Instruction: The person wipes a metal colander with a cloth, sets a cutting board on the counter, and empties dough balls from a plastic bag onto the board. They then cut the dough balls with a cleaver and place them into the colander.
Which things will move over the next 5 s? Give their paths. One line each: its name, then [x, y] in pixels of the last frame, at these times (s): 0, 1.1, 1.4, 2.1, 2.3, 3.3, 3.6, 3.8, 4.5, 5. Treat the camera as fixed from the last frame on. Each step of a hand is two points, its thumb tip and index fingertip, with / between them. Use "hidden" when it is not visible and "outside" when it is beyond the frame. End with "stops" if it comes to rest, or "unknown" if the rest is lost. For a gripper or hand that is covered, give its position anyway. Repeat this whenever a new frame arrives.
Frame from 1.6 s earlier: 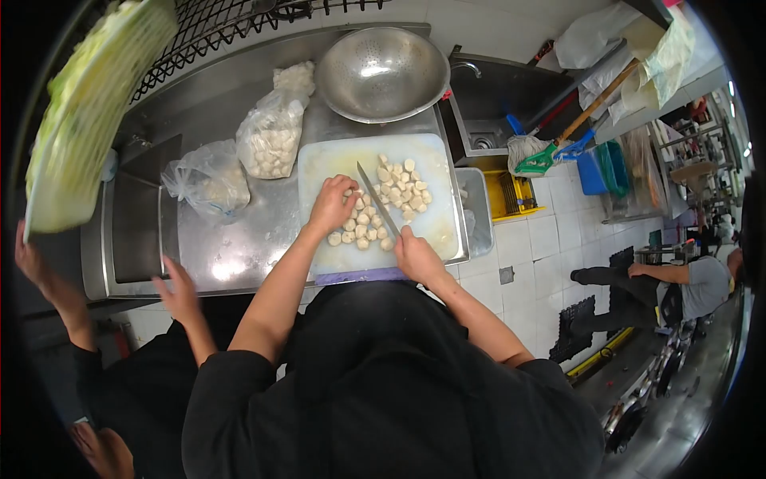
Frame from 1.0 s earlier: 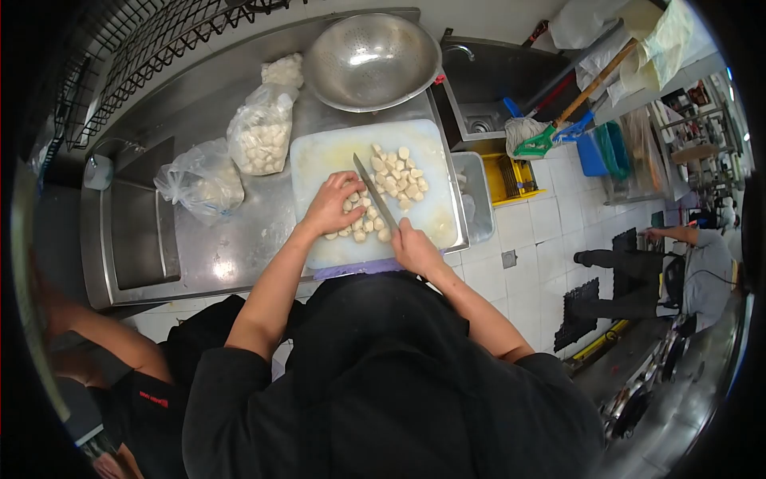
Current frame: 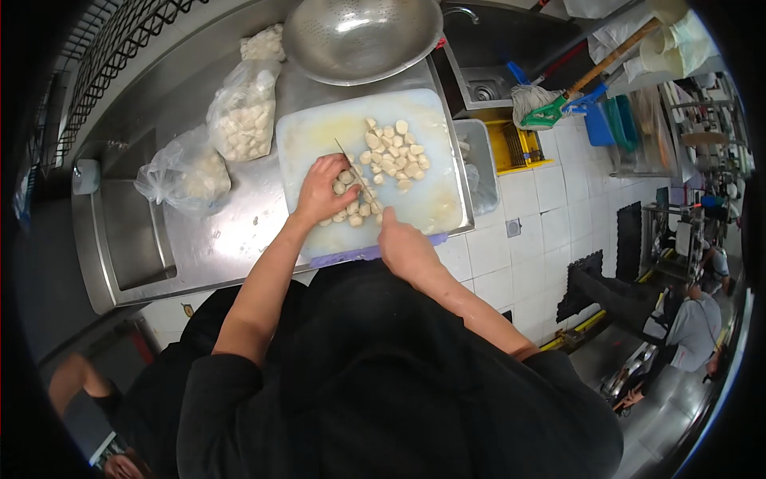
steel cleaver: [361, 182] [368, 179] [368, 182] [365, 157] [384, 145] [399, 176] [389, 178] [392, 169] [400, 202] [398, 159]
left hand: [356, 188]/[347, 169] [379, 231]/[379, 217] [381, 229]/[380, 216] [378, 209]/[379, 201] [375, 194]/[378, 184] [347, 179]/[344, 168] [369, 194]/[367, 182] [381, 192]/[380, 183] [411, 183]/[401, 166] [392, 223]/[398, 214]
right hand: [387, 233]/[391, 226] [388, 229]/[397, 223] [390, 233]/[397, 225] [393, 191]/[399, 189] [407, 186]/[413, 185] [421, 220]/[431, 218] [417, 220]/[430, 213] [417, 215]/[431, 208] [413, 221]/[426, 212] [424, 199]/[434, 205]

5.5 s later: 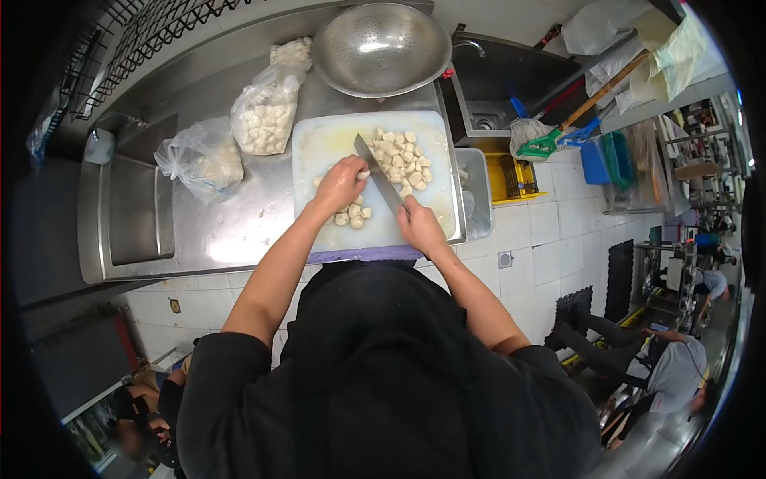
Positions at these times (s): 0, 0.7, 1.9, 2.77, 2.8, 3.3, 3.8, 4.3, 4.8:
steel cleaver: [381, 178] [363, 156] [372, 182] [358, 155] [358, 155] [369, 192] [367, 192] [368, 194] [358, 187]
left hand: [362, 180]/[364, 170] [361, 182]/[363, 174] [367, 201]/[361, 185] [363, 195]/[358, 178] [357, 193]/[352, 176] [352, 206]/[345, 187] [356, 202]/[350, 189] stops
right hand: [400, 210]/[405, 211] [386, 194]/[391, 192] [401, 220]/[409, 219] [387, 190]/[393, 188] [389, 192]/[395, 190] [397, 226]/[404, 225] [394, 226]/[402, 225] [392, 235]/[399, 236] [375, 228]/[381, 226]

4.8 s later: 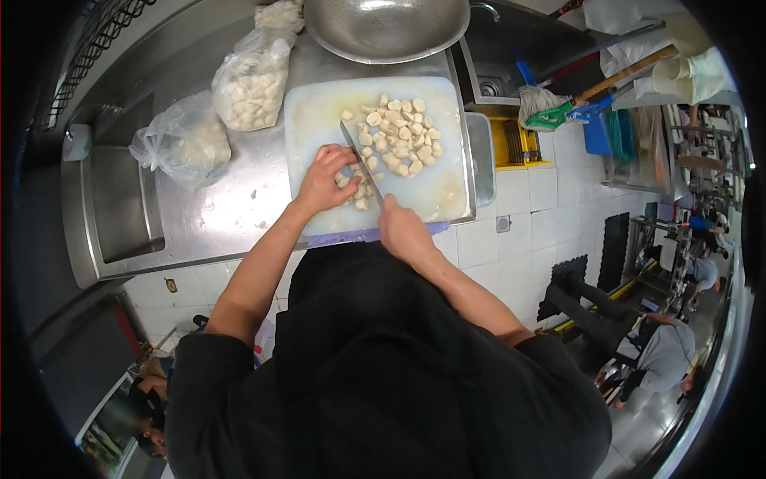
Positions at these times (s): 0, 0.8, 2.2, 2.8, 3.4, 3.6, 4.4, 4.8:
steel cleaver: [363, 165] [365, 168] [368, 199] [348, 145] [365, 170] [372, 178] [333, 199] [341, 151]
left hand: [355, 180]/[354, 161] [345, 186]/[341, 170] [348, 185]/[349, 174] [355, 181]/[355, 170] [359, 205]/[354, 190] [357, 200]/[352, 187] [326, 207]/[328, 194] [334, 198]/[334, 184]
right hand: [382, 211]/[389, 209] [394, 210]/[403, 209] [389, 249]/[397, 248] [371, 194]/[379, 191] [396, 214]/[403, 215] [398, 223]/[405, 223] [355, 249]/[363, 247] [362, 202]/[371, 199]

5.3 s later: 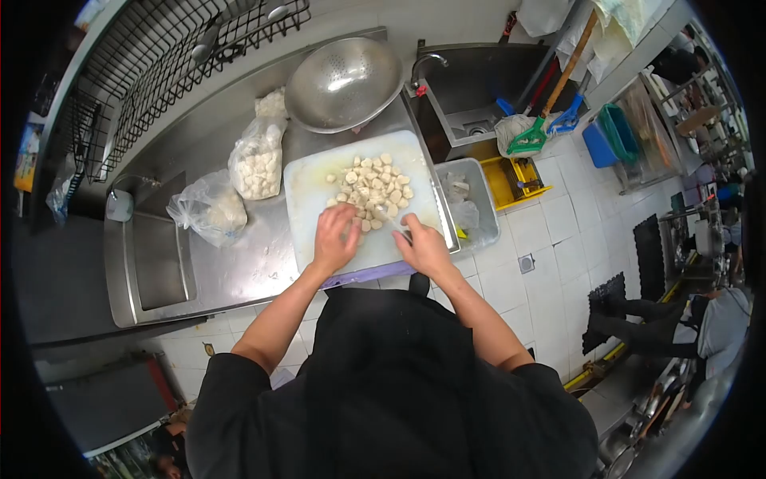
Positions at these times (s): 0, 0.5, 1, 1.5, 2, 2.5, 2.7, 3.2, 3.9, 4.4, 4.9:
steel cleaver: [385, 216] [432, 209] [395, 204] [372, 102] [429, 221] [383, 215] [376, 190] [407, 171] [372, 224] [347, 113] [392, 205]
pile of dough ball pieces: [372, 192] [367, 190] [361, 188] [337, 191] [359, 207] [349, 200] [343, 183] [339, 209] [345, 214] [334, 95] [350, 97]
left hand: [363, 225]/[359, 210] [422, 186]/[401, 161] [408, 175]/[398, 159] [362, 72]/[358, 72] [391, 180]/[383, 160] [382, 191]/[372, 177] [372, 158]/[362, 146] [355, 106]/[354, 106] [374, 206]/[361, 189] [343, 81]/[337, 75] [287, 116]/[288, 110]
right hand: [396, 237]/[408, 227] [438, 239]/[437, 234] [400, 231]/[400, 226] [380, 128]/[385, 132] [437, 255]/[434, 253] [394, 245]/[396, 243] [385, 222]/[388, 221] [422, 203]/[422, 201] [384, 253]/[385, 256] [359, 143]/[362, 149] [397, 240]/[400, 252]

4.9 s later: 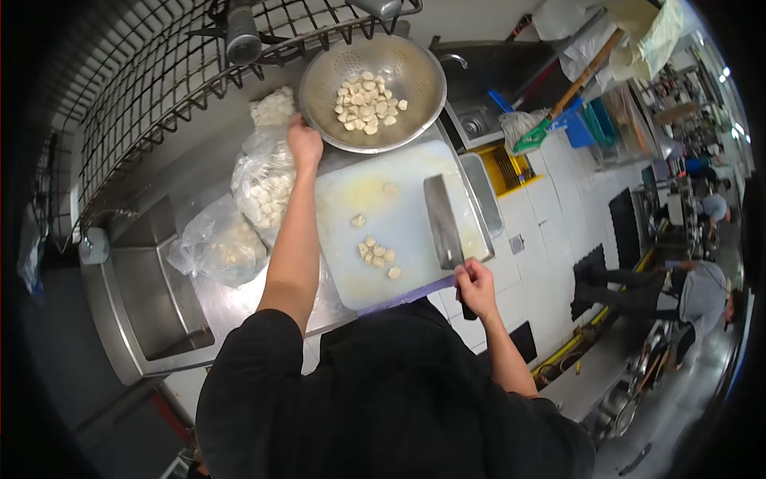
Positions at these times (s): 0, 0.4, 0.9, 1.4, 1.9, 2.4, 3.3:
steel cleaver: [444, 228] [419, 208] [442, 271] [405, 288] [435, 192] [407, 230] [403, 238]
crumpled, partly filled clear bag of dough balls: [219, 244] [219, 244] [219, 244] [219, 244] [219, 244] [222, 245] [222, 273]
left hand: [300, 125]/[298, 116] [326, 147]/[326, 136] [386, 252]/[382, 237] [391, 243]/[376, 233] [346, 66]/[341, 62] [233, 252]/[217, 235] [231, 266]/[213, 250]
right hand: [457, 264]/[460, 275] [444, 245]/[449, 241] [461, 301]/[462, 304] [413, 297]/[413, 301] [451, 238]/[453, 244] [415, 259]/[420, 244] [354, 147]/[352, 124]

